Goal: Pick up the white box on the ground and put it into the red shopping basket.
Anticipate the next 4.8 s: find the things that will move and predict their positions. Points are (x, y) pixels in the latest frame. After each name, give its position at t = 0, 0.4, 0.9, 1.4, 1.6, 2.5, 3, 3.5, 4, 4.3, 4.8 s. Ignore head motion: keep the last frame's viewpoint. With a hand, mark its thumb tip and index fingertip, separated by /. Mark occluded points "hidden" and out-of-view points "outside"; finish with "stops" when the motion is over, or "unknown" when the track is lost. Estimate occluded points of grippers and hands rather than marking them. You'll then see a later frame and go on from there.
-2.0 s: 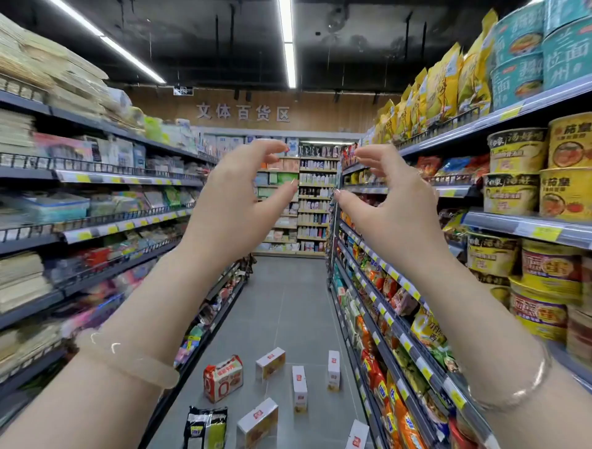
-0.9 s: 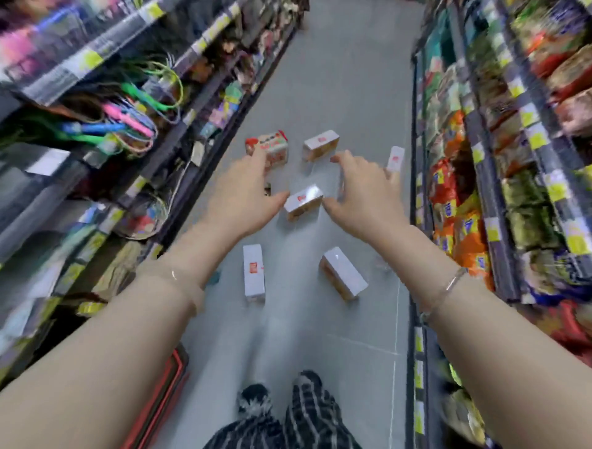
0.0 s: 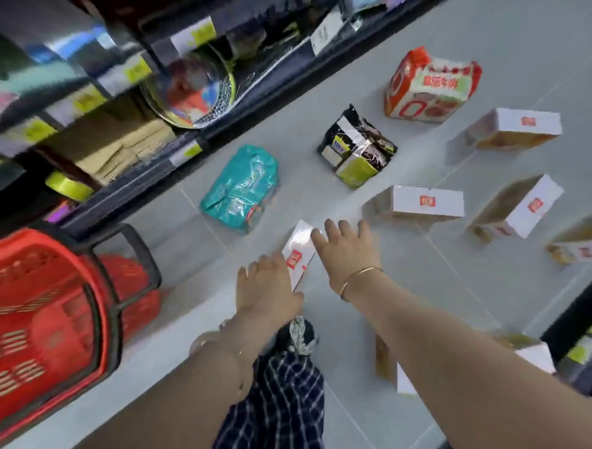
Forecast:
white and yellow snack box with red logo: (297, 256) (297, 256) (296, 259) (293, 241) (272, 216) outside (39, 318) (91, 296) (97, 282) (95, 283) (106, 281)
left hand: (300, 289)/(278, 256) (291, 272)/(270, 254) (294, 287)/(274, 254) (270, 272)/(268, 225) (242, 254)/(242, 194) outside outside (39, 345)/(33, 304) (50, 327)/(40, 291) (39, 327)/(24, 288) outside
right hand: (341, 266)/(318, 224) (310, 253)/(283, 223) (312, 251)/(293, 235) (316, 243)/(294, 212) (300, 223)/(277, 181) outside (27, 344)/outside (87, 313)/(64, 282) (91, 297)/(67, 267) (88, 300)/(55, 268) (12, 297)/outside

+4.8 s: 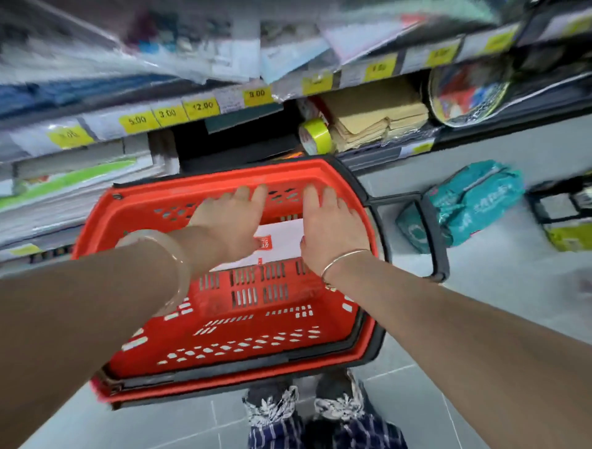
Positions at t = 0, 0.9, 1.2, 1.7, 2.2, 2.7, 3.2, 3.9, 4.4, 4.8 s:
white and yellow snack box with plain white top: outside outside outside outside outside outside (587, 219) (250, 214) (262, 230) (266, 227)
left hand: (262, 239)/(261, 185) outside outside outside outside outside outside (182, 244)/(176, 165) (213, 254)/(210, 203) (217, 247)/(215, 200)
right hand: (311, 234)/(308, 183) outside outside outside outside outside outside (275, 230)/(254, 150) (276, 235)/(259, 189) (275, 235)/(261, 188)

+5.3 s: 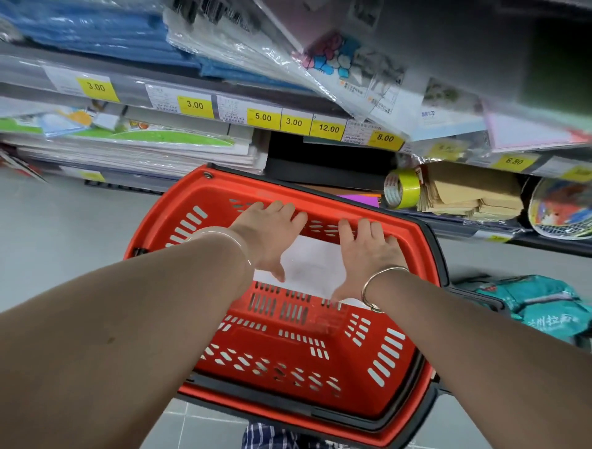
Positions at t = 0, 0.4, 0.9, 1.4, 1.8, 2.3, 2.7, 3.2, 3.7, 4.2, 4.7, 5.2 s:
white and yellow snack box with red logo: outside outside outside outside outside outside outside outside outside outside outside (364, 257)
left hand: (284, 276)/(301, 214) (353, 272)/(378, 205) outside outside outside outside outside outside outside outside outside (260, 276)/(322, 164)
right hand: (326, 295)/(339, 215) (397, 287)/(431, 203) outside outside outside outside outside outside outside outside outside (436, 315)/(443, 202)

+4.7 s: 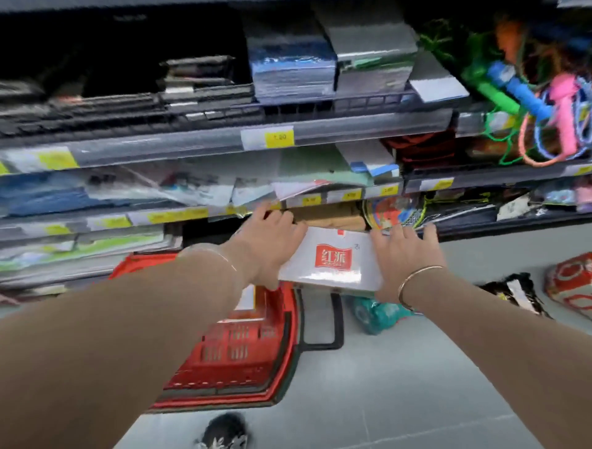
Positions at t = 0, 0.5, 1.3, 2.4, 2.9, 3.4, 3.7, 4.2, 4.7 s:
white and yellow snack box with red logo: (333, 260) (191, 270) (192, 271) (195, 265) stops
left hand: (277, 278)/(301, 220) (132, 293)/(158, 233) (131, 282)/(160, 237) (343, 332)/(385, 281) outside outside outside outside outside
right hand: (370, 288)/(372, 228) (221, 285)/(218, 233) (216, 284)/(212, 236) (407, 372)/(435, 298) outside outside outside outside outside

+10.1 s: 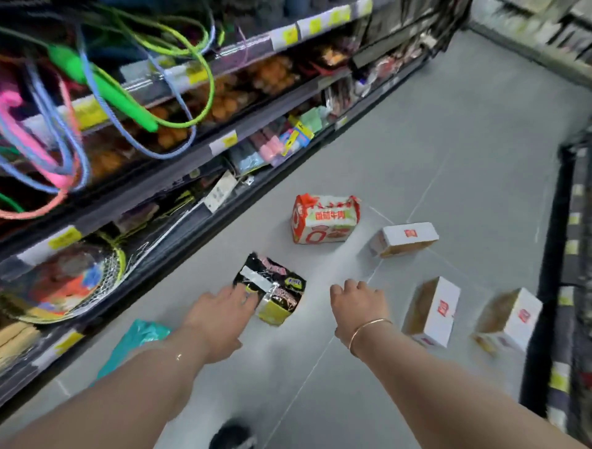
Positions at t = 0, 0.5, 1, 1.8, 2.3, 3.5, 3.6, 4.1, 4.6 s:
white and yellow snack box with red logo: (433, 312) (433, 312) (433, 312) (427, 309) (440, 279) outside outside outside outside
left hand: (248, 333)/(257, 286) (387, 272)/(397, 249) (440, 287)/(470, 287) (436, 298)/(449, 290) (463, 281)/(459, 250) unknown
right hand: (345, 324)/(339, 289) (451, 296)/(460, 280) (452, 312)/(477, 319) (445, 322)/(457, 305) (480, 288)/(473, 257) outside outside outside outside

